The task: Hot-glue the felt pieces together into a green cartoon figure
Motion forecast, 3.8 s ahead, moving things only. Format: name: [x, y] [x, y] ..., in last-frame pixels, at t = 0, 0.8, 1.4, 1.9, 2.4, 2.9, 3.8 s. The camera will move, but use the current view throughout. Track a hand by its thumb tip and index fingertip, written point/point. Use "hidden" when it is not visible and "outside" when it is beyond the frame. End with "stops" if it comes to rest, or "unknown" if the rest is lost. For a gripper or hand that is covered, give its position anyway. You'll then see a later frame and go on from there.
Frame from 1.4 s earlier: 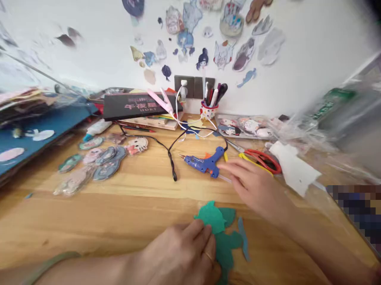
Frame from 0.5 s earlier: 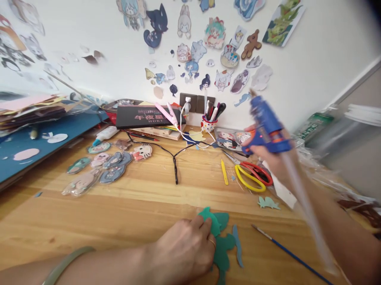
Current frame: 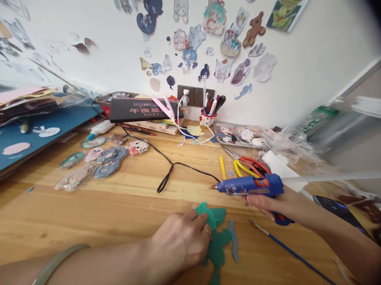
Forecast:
blue hot glue gun: [255, 188] [268, 215] [263, 221] [258, 222] [261, 224] [263, 221] [264, 224]
left hand: [205, 237]/[202, 239] [215, 228]/[209, 233] [212, 227]/[210, 233] [209, 228]/[205, 237] [210, 228]/[207, 234] [209, 231]/[207, 237] [205, 223]/[216, 214]
right hand: [245, 199]/[250, 208] [266, 229]/[253, 213] [259, 236]/[257, 229] [252, 235]/[249, 231] [253, 235]/[251, 230] [254, 230]/[250, 222] [252, 233]/[259, 237]

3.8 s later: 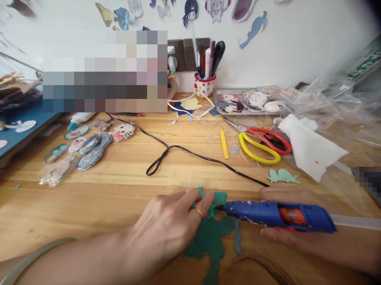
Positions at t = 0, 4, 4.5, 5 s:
blue hot glue gun: [279, 216] hidden hidden [285, 196]
green felt figure pieces: [210, 230] [210, 223] stops
left hand: [198, 214]/[212, 202] [195, 208]/[200, 208] [194, 209]/[200, 212] [199, 207]/[204, 206]

